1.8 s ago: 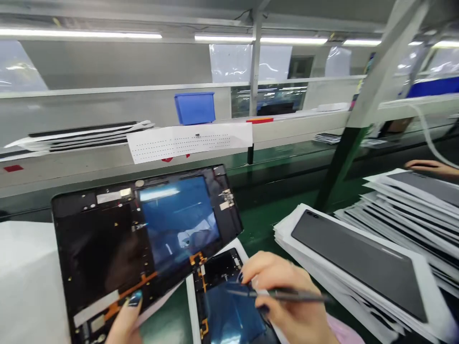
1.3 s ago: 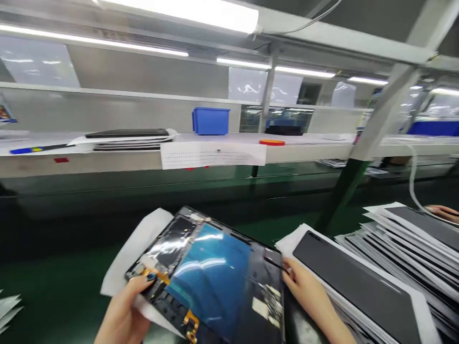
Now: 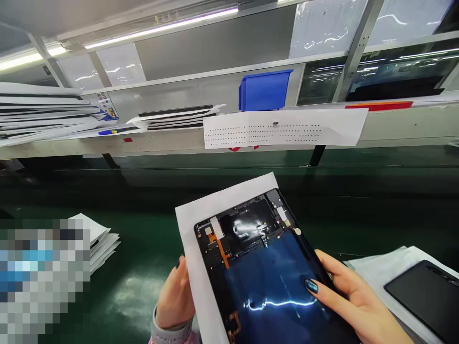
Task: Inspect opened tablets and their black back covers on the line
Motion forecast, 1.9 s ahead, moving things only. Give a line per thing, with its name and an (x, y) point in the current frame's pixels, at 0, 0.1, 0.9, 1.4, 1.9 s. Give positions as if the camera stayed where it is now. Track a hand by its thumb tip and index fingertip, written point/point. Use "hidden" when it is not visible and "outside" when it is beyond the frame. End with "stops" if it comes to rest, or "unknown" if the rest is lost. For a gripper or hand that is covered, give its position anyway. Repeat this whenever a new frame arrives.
black tablet back cover with blue film inside: (269, 282) (267, 280) (268, 294) (274, 302) (274, 305)
white foam sheet: (199, 278) (201, 282) (202, 231) (206, 230) (207, 229)
right hand: (308, 271)/(299, 249) (304, 268)/(296, 248) (315, 260)/(306, 254) (316, 274)/(306, 269) (318, 277)/(305, 279)

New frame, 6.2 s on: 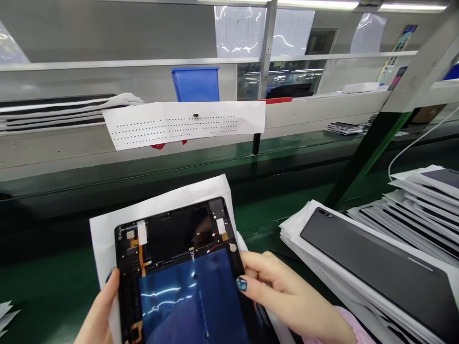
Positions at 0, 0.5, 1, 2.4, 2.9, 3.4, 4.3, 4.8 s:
black tablet back cover with blue film inside: hidden (197, 291) (204, 301) outside stops
white foam sheet: hidden (133, 302) outside (263, 326) stops
black tablet back cover with blue film inside: (380, 268) (380, 268) (380, 268) (380, 268) (368, 252) (233, 231) (185, 262) (193, 257)
white foam sheet: (298, 226) (298, 226) (298, 226) (298, 226) (353, 273) (268, 302) (233, 326) (218, 340)

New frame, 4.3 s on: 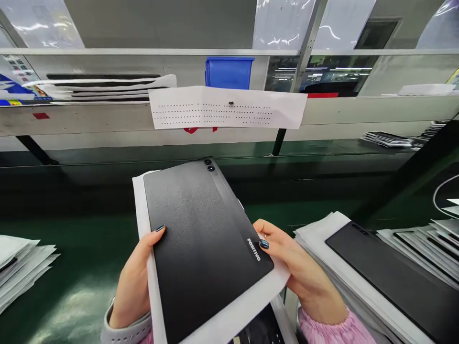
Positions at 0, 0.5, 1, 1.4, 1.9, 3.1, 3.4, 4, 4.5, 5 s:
black tablet back cover with blue film inside: (201, 244) (207, 241) (218, 239) (219, 252) (217, 235) (206, 274) (215, 279) (206, 271) (201, 242) (245, 207)
white foam sheet: (237, 313) (221, 322) (233, 309) (207, 276) (193, 226) (230, 222) (237, 232) (227, 209) (206, 318) (207, 260)
left hand: (169, 232)/(178, 228) (162, 219)/(183, 212) (174, 221)/(191, 216) (189, 227)/(201, 214) (198, 252)/(204, 240) unknown
right hand: (255, 240)/(253, 241) (245, 246)/(239, 257) (261, 211)/(243, 213) (233, 241)/(230, 233) (235, 237)/(231, 229) (296, 292)/(276, 286) (315, 313)/(302, 305) (298, 253)/(306, 270) (243, 247)/(245, 256) (269, 226)/(270, 206)

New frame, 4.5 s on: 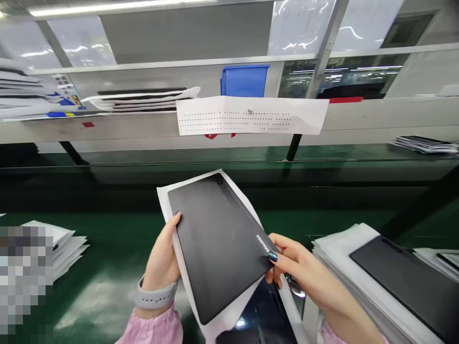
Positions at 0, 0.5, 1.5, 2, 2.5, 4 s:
black tablet back cover with blue film inside: (217, 244) (263, 211) (209, 242) (206, 244) (220, 253) (241, 269)
white foam sheet: (219, 323) (218, 264) (185, 303) (177, 284) (171, 268) (180, 274)
left hand: (182, 217)/(193, 212) (188, 215)/(203, 208) (179, 225)/(189, 222) unknown
right hand: (263, 252)/(263, 261) (289, 233)/(290, 212) (248, 287)/(237, 290) (244, 292)/(231, 308) (267, 244)/(263, 254) (278, 248)/(268, 232)

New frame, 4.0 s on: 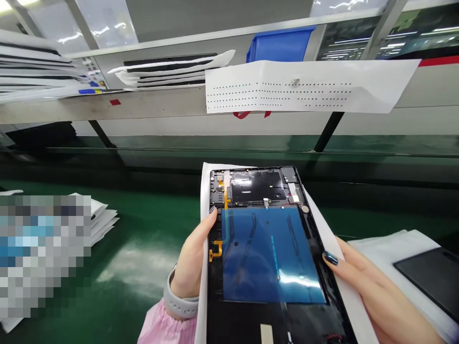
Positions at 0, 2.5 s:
black tablet back cover with blue film inside: (269, 263) (328, 301)
white foam sheet: (204, 258) (421, 233)
left hand: (220, 209)/(234, 201) (240, 269)/(237, 248)

